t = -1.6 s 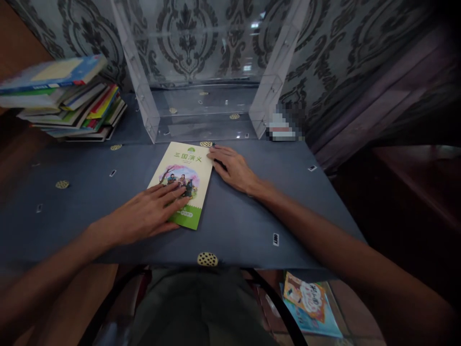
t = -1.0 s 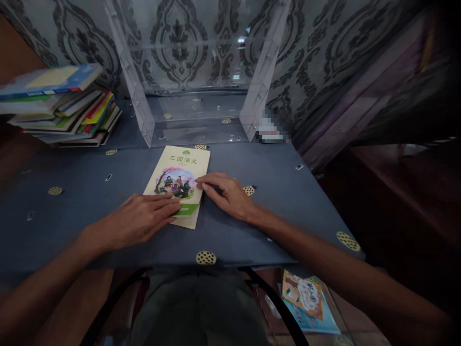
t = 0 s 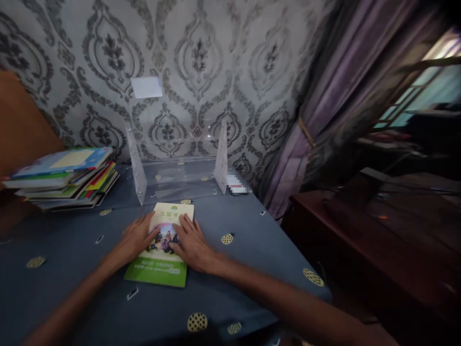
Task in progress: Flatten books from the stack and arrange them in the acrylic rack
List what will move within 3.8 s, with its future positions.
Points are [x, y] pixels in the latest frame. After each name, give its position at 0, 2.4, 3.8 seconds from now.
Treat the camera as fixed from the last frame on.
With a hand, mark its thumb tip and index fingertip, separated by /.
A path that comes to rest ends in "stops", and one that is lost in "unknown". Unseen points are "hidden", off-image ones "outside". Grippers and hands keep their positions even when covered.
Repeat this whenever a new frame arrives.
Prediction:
cream and green paperback book: [164, 240] [186, 184] [208, 90]
left hand: [159, 227]/[157, 214] [169, 183]/[172, 184] [188, 84]/[187, 79]
right hand: [170, 245]/[171, 227] [212, 177]/[212, 185] [230, 83]/[227, 76]

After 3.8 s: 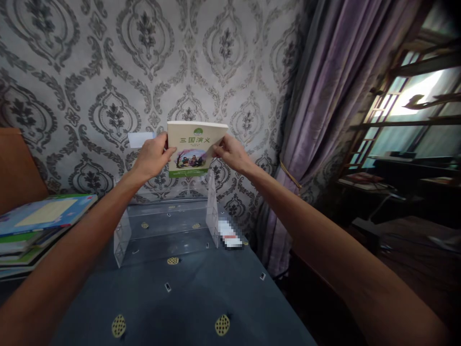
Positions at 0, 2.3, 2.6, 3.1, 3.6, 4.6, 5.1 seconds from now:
cream and green paperback book: [193, 152] [193, 160] stops
left hand: [174, 149]/[174, 145] [180, 169]/[180, 163] [180, 167]/[179, 161] [180, 164]/[177, 161] [178, 162]/[175, 159] [177, 155]/[178, 157] [179, 157]/[180, 157]

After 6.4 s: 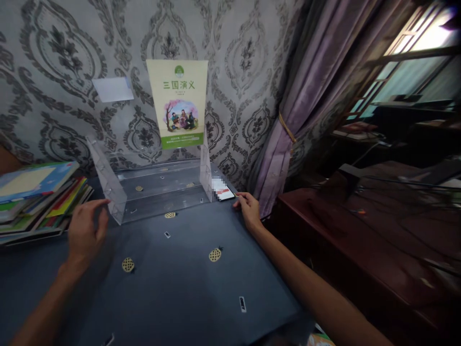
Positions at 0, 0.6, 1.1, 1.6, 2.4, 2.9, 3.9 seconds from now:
blue fairy tale book: [30, 182] [30, 182] [30, 182] [9, 190] [22, 236] [113, 278] [173, 268]
left hand: [105, 210]/[110, 202] [21, 197]/[17, 185] [55, 194]/[41, 180] [31, 199]/[39, 189] [8, 272]/[24, 236] [133, 291]/[142, 268] [148, 255]/[150, 240]
right hand: [238, 195]/[235, 195] [234, 198]/[233, 197] [232, 197]/[231, 196] [231, 198]/[230, 197] [229, 200]/[228, 199] [228, 202]/[226, 200] [154, 270]/[152, 246]

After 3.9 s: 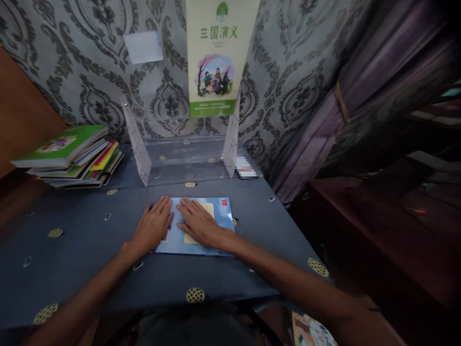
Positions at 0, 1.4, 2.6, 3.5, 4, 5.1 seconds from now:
blue fairy tale book: [193, 226] [193, 226] [193, 226] [195, 220] [180, 204] [185, 222]
left hand: [171, 213]/[172, 202] [161, 273]/[167, 257] [181, 261]/[186, 249] [192, 244]/[194, 236] [148, 189]/[154, 201] [166, 207]/[171, 200]
right hand: [176, 225]/[174, 207] [168, 259]/[155, 239] [196, 228]/[190, 212] [219, 196]/[214, 193] [211, 196]/[201, 180] [157, 205]/[158, 192]

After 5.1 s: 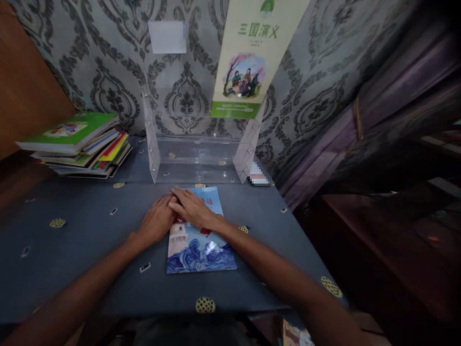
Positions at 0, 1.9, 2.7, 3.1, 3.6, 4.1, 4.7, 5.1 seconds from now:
blue fairy tale book: [199, 229] [199, 229] [199, 229] [199, 229] [199, 229] [203, 220] stops
right hand: [167, 205]/[168, 190] [146, 272]/[139, 248] [194, 259]/[193, 231] [201, 231]/[201, 213] [201, 215]/[203, 200] [210, 206]/[217, 190] [213, 209]/[204, 206] [220, 202]/[198, 208]

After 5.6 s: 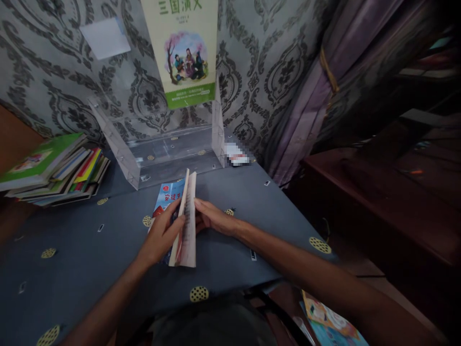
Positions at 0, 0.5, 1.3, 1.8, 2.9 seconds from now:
blue fairy tale book: [175, 219] [176, 219] [175, 210] [183, 187] [190, 192]
left hand: [184, 214]/[188, 198] [183, 214]/[189, 204] [148, 187]/[156, 194] [158, 174]/[168, 178] [186, 199]/[182, 187]
right hand: [189, 198]/[177, 205] [190, 199]/[178, 204] [194, 198]/[186, 194] [211, 182]/[199, 175] [212, 187]/[208, 184]

